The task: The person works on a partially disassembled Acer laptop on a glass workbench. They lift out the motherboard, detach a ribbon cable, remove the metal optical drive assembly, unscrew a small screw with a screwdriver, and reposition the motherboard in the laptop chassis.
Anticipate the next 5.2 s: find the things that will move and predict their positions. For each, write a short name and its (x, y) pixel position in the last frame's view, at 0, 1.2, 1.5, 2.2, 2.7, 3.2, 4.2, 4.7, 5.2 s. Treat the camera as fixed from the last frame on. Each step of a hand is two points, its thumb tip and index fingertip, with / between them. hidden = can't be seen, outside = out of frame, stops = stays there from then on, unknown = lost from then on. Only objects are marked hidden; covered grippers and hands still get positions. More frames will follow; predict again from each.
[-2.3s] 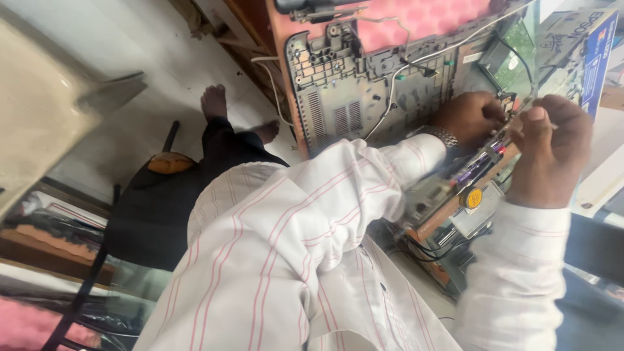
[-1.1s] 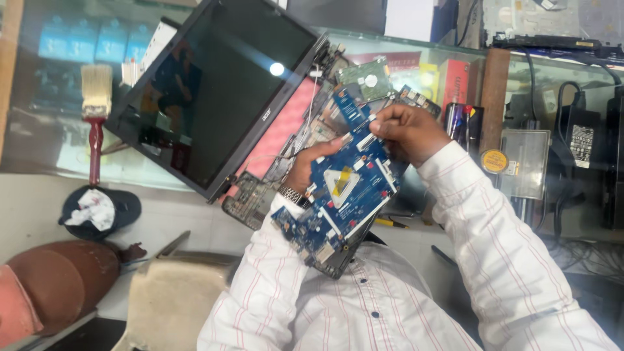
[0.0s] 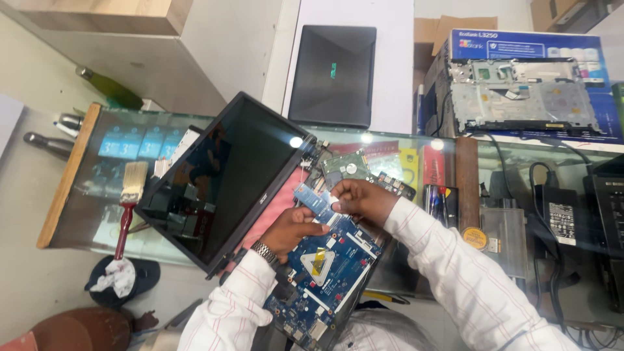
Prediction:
blue laptop motherboard: (322, 265) (334, 268) (336, 269) (333, 271) (333, 273) (334, 271) (330, 269) (335, 269) (335, 270)
white flat ribbon cable: hidden hidden hidden (370, 228) (379, 225) (401, 198) (375, 219) stops
left hand: (325, 229)/(331, 222) (338, 231)/(338, 220) (338, 230)/(337, 217) (336, 234)/(340, 223) (337, 232)/(339, 224) (338, 233)/(339, 222) (299, 238)/(295, 215) (287, 229)/(286, 214) (283, 220)/(286, 210)
right hand: (335, 208)/(334, 200) (344, 221)/(335, 210) (344, 222)/(335, 209) (377, 234)/(357, 223) (390, 227)/(383, 217) (398, 217)/(385, 204) (369, 252)/(370, 231) (379, 253)/(378, 236) (378, 256)/(377, 240)

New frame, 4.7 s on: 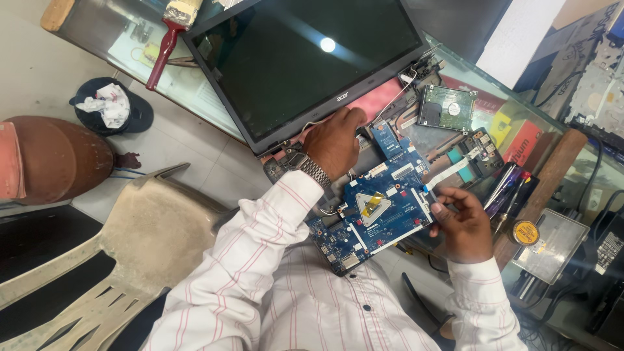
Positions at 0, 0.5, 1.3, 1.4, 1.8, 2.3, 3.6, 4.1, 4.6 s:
left hand: (354, 141)/(362, 124) (355, 130)/(362, 120) (365, 135)/(365, 123) (365, 136)/(367, 122) (366, 130)/(366, 117) (314, 170)/(309, 164) (338, 213)/(335, 197) (315, 220)/(294, 212) (337, 256)/(321, 238)
right hand: (436, 207)/(441, 190) (434, 210)/(438, 194) (433, 208)/(436, 194) (433, 209)/(436, 195) (429, 208)/(434, 195) (428, 204)/(434, 190) stops

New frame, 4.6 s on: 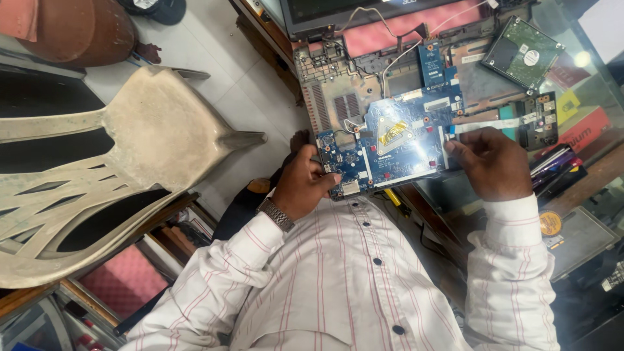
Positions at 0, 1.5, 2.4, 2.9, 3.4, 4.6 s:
left hand: (337, 177)/(325, 158) (342, 175)/(330, 154) (374, 86)/(355, 82) (444, 32)/(443, 26) (430, 33)/(427, 24) (415, 60)/(420, 31)

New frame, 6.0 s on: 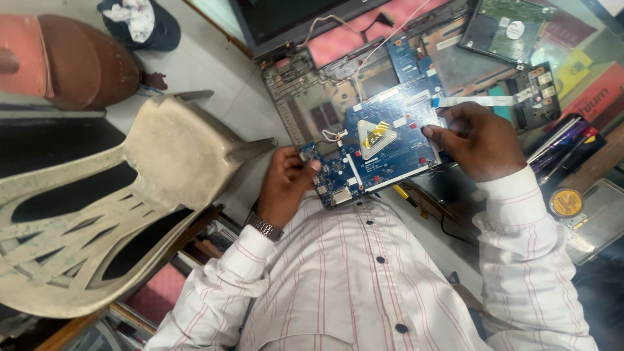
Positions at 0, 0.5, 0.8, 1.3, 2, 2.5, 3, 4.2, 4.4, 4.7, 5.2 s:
blue laptop motherboard: (382, 137) (382, 135) (381, 135) (382, 136) (378, 136) (378, 134) (377, 134) (369, 111) stops
hard drive in metal caddy: (507, 29) (507, 29) (507, 29) (507, 29) (507, 29) (507, 29) (507, 29) (507, 29) (507, 29) (507, 29) (480, 29)
white flat ribbon cable: (478, 100) (478, 100) (478, 100) (478, 100) (478, 100) (478, 100) (478, 100) (478, 100) (478, 100) (464, 86) (465, 86)
left hand: (316, 164)/(301, 149) (336, 198)/(306, 151) (335, 184)/(313, 154) (334, 173)/(324, 159) (341, 176)/(334, 153) (344, 184)/(343, 167) (310, 163)/(278, 175) (216, 2)/outside (238, 11)/outside (358, 136)/(368, 121) (375, 145)/(386, 121)
right hand: (429, 134)/(446, 121) (431, 134)/(447, 118) (428, 135)/(445, 115) (424, 136)/(442, 122) (432, 147)/(442, 124) (434, 147)/(445, 124) (423, 142)/(425, 121) (524, 87)/(533, 71) (495, 126)/(499, 114) (446, 123)/(460, 98) (455, 58)/outside

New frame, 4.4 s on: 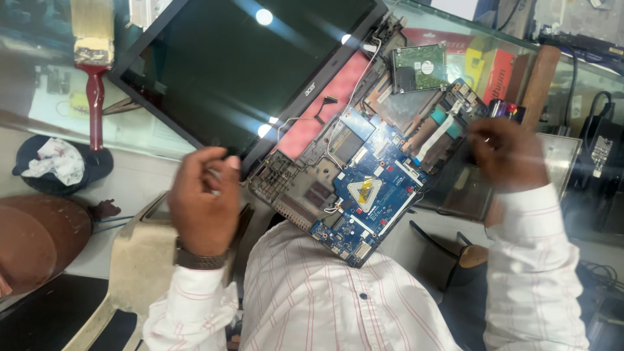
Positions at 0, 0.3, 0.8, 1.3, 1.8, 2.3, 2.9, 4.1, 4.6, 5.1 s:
hard drive in metal caddy: (419, 68) (419, 68) (413, 67) (482, 185) (455, 170) (442, 135) (430, 135) (420, 132) stops
white flat ribbon cable: (437, 136) (433, 120) (446, 130) (465, 144) (478, 129) hidden hidden (488, 89) stops
left hand: (237, 158)/(223, 150) (380, 202)/(379, 185) (386, 195)/(383, 170) (403, 190)/(391, 171) (451, 142)/(456, 111) (501, 101)/(486, 95) (503, 95)/(481, 87) (411, 138)/(427, 111) (410, 143)/(431, 119) (412, 140)/(431, 116)
right hand: (471, 139)/(469, 128) (432, 152)/(432, 129) (410, 99)/(403, 37) (531, 191)/(493, 119) (483, 176)/(481, 148) (472, 135)/(484, 115) (452, 135)/(467, 113) (414, 166)/(454, 109) stops

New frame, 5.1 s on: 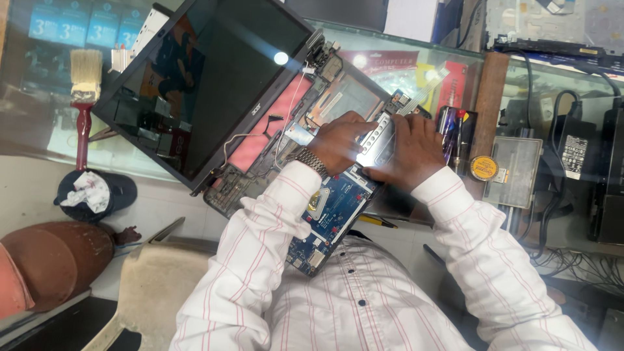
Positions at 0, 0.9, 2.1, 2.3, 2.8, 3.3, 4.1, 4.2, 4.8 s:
left hand: (361, 148)/(377, 124) (355, 141)/(369, 127) (360, 152)/(369, 133) (359, 153)/(369, 134) (350, 151)/(366, 132) (346, 156)/(360, 130) (342, 161)/(356, 133) stops
right hand: (371, 174)/(395, 114) (375, 174)/(399, 115) (378, 178)/(398, 113) (375, 179)/(396, 114) (375, 179)/(394, 114) (375, 179)/(396, 117) (370, 180)/(388, 123) stops

